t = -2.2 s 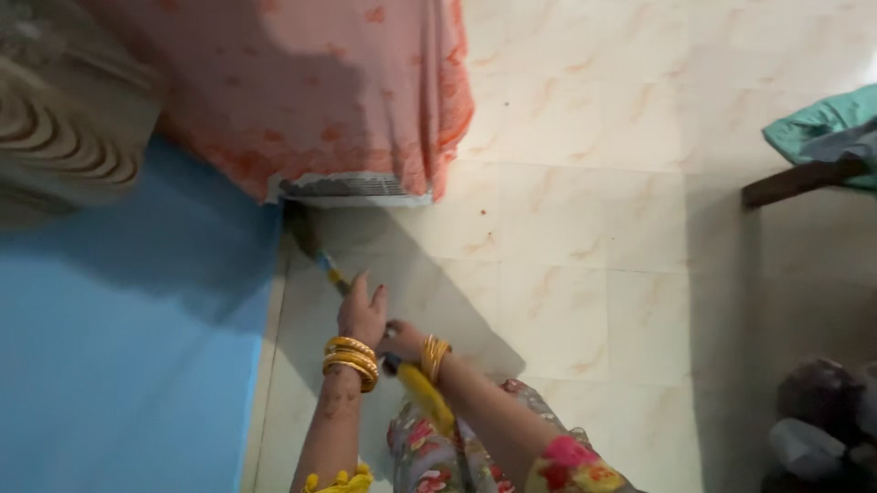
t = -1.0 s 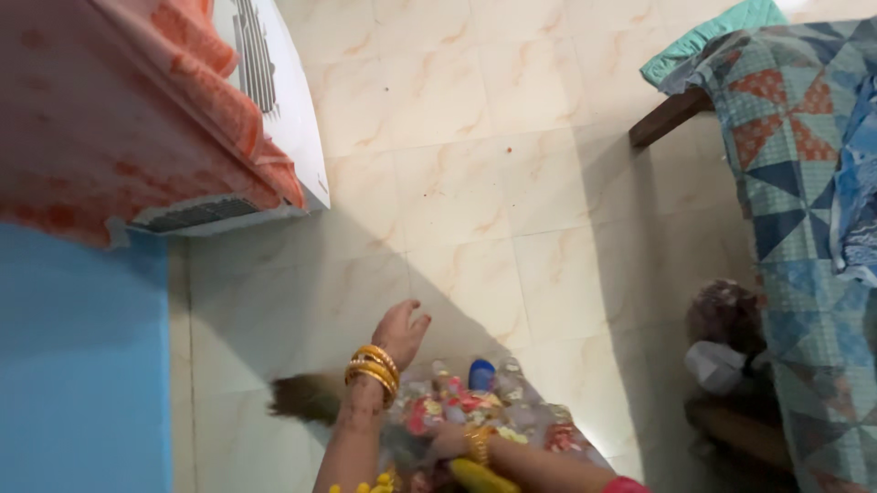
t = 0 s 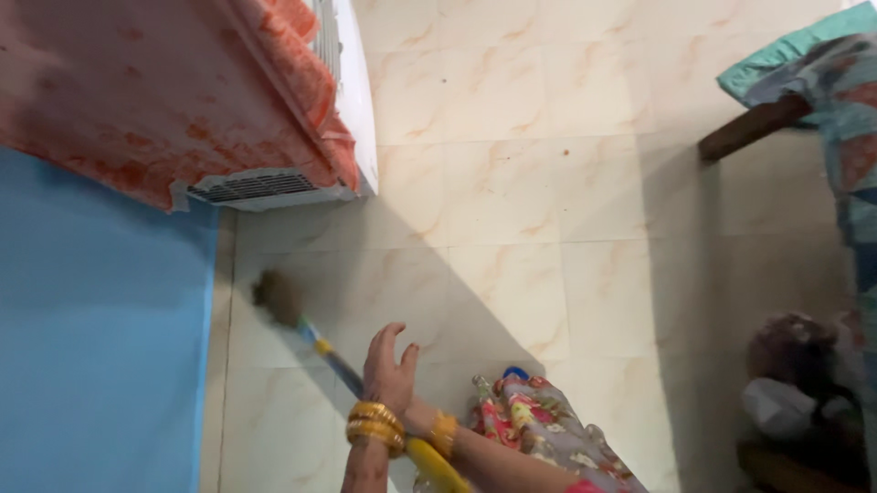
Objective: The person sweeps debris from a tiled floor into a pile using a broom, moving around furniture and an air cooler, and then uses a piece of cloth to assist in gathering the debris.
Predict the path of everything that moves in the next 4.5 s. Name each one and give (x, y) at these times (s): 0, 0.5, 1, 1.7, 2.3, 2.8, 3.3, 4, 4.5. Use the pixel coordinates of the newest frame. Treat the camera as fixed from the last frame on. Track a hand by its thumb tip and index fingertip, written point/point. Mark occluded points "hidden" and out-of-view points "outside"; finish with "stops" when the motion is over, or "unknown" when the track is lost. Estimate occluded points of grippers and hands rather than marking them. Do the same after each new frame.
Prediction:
grass broom with yellow grip: (326, 351) (477, 275) (351, 451) (467, 278) (454, 408) (443, 306) (483, 317) (535, 355) (499, 335)
left hand: (413, 344)/(402, 325) (409, 334)/(399, 323) (465, 318)/(456, 309) (427, 362)/(422, 358) (446, 356)/(437, 342) (469, 341)/(457, 331) (461, 317)/(452, 308) (504, 292)/(497, 284) (513, 276)/(504, 271)
right hand: (377, 411)/(370, 397) (508, 351)/(503, 327) outside/(434, 471) (490, 374)/(491, 351) (541, 466)/(521, 445) (503, 429)/(498, 381) (528, 384)/(528, 376) (577, 389)/(581, 396) (574, 422)/(563, 399)

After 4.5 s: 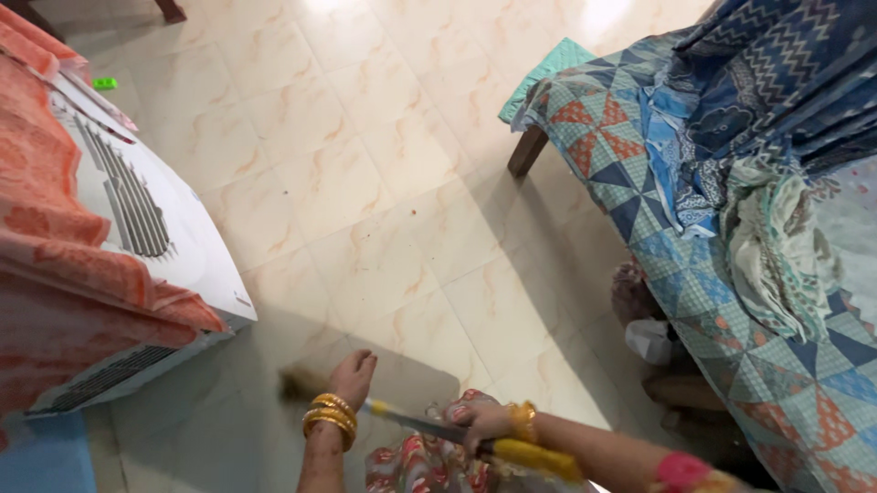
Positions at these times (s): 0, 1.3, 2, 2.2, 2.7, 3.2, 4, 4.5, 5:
grass broom with yellow grip: (384, 411) (382, 483) (475, 403) (515, 472) (431, 289) (592, 436) (577, 324) (496, 245) (598, 239)
left hand: (373, 355)/(369, 352) (319, 371)/(321, 364) (366, 372)/(366, 362) (387, 378)/(387, 367) (430, 340)/(425, 333) (463, 345)/(453, 340) (471, 303)/(459, 304) (470, 244)/(460, 246) (489, 218)/(480, 224)
right hand: (470, 454)/(457, 438) outside outside outside (460, 395)/(464, 364) (583, 491)/outside (571, 423)/(577, 416) (484, 312)/(490, 307) (596, 294)/(601, 293)

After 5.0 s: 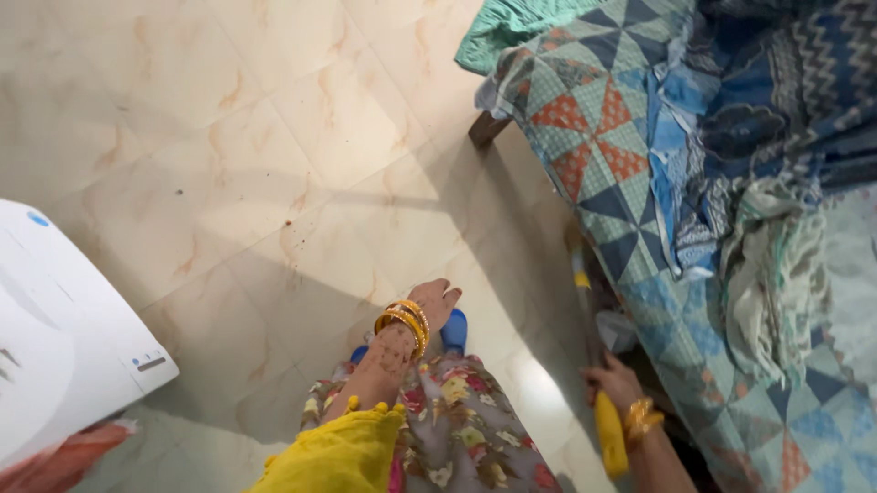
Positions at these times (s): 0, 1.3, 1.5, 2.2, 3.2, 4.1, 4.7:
grass broom with yellow grip: (585, 290) (287, 212) (296, 248) (257, 80) (170, 111) (198, 237) (21, 24)
left hand: (457, 291)/(444, 285) (313, 258)/(306, 259) (270, 259)/(270, 264) (221, 192)/(222, 202) (104, 141)/(110, 152) (84, 126)/(89, 138) (73, 98)/(79, 115)
right hand: (583, 370)/(586, 355) (362, 289)/(361, 278) (451, 335)/(426, 294) (357, 110)/(342, 100) (253, 90)/(251, 103) (260, 195)/(260, 207) (159, 47)/(133, 36)

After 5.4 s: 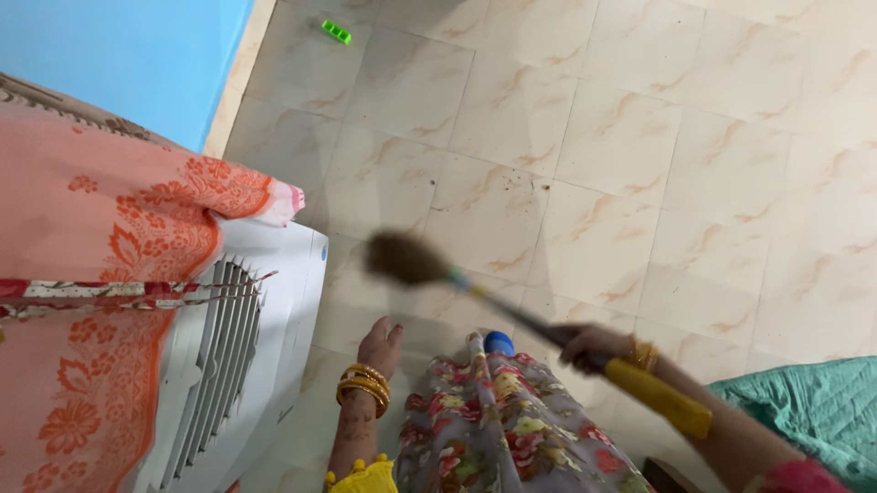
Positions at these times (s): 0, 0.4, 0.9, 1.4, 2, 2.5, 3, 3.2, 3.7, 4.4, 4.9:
grass broom with yellow grip: (484, 296) (459, 269) (518, 329) (458, 232) (521, 168) (377, 212) (525, 119) (479, 112) (429, 154) (356, 173) (352, 122)
left hand: (401, 324)/(386, 316) (430, 299)/(416, 290) (441, 273)/(424, 265) (465, 235)/(444, 226) (389, 180)/(376, 178) (382, 172)/(371, 174) (391, 163)/(380, 164) (408, 157)/(396, 158) (327, 117)/(324, 123) (339, 122)/(327, 125) (327, 116)/(318, 117)
right hand: (561, 357)/(542, 335) (526, 387)/(513, 339) (601, 394)/(579, 369) (534, 344)/(516, 302) (545, 266)/(552, 233) (426, 244)/(410, 232) (547, 198)/(553, 180) (537, 214)/(540, 183) (496, 208)/(486, 196) (409, 217)/(401, 201) (435, 175)/(416, 157)

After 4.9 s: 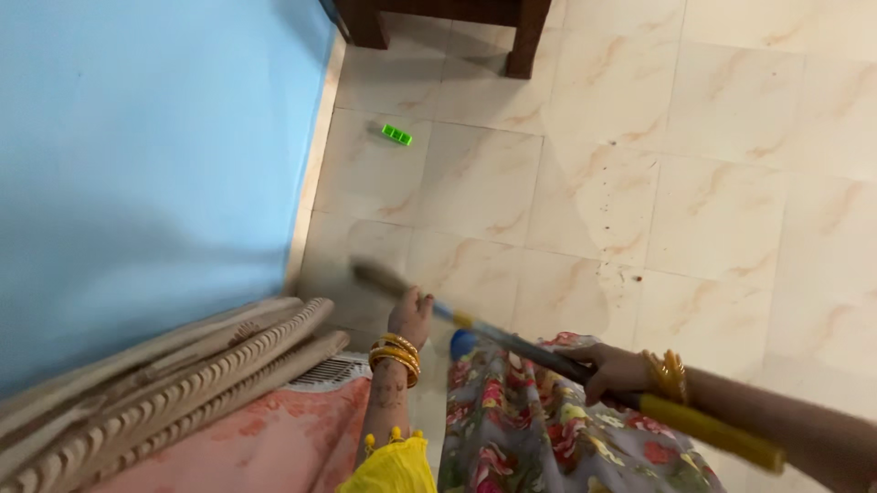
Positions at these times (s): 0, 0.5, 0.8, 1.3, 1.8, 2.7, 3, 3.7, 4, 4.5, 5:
grass broom with yellow grip: (465, 322) (394, 315) (506, 238) (418, 367) (435, 239) (459, 163) (470, 205) (435, 200) (422, 244) (471, 223) (460, 200)
left hand: (427, 296)/(412, 288) (395, 292)/(384, 288) (411, 279)/(400, 274) (437, 282)/(426, 274) (407, 279)/(398, 275) (407, 242)/(398, 240) (426, 225)/(415, 224) (391, 216)/(378, 215) (395, 193)/(384, 191) (420, 184)/(410, 182) (411, 127)/(403, 121)
right hand: (575, 397)/(540, 357) (435, 367)/(428, 343) (545, 340)/(543, 310) (482, 413)/(470, 391) (489, 320)/(483, 296) (540, 255)/(524, 211) (606, 302)/(571, 259) (552, 270)/(525, 243) (522, 259)/(504, 244) (548, 241)/(543, 228) (527, 223)/(519, 225)

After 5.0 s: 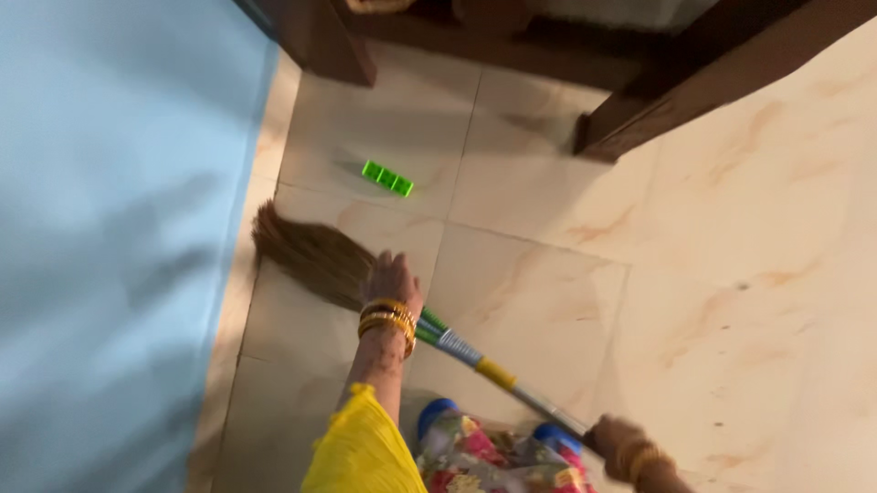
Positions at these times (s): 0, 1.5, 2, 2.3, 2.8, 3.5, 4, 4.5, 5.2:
grass broom with yellow grip: (491, 371) (505, 344) stops
green plastic toy block: (388, 178) (434, 230) (293, 98) hidden hidden hidden hidden hidden hidden
left hand: (418, 284)/(403, 266) (441, 265)/(441, 240) unknown
right hand: (613, 458)/(593, 446) (447, 263)/(441, 226) unknown

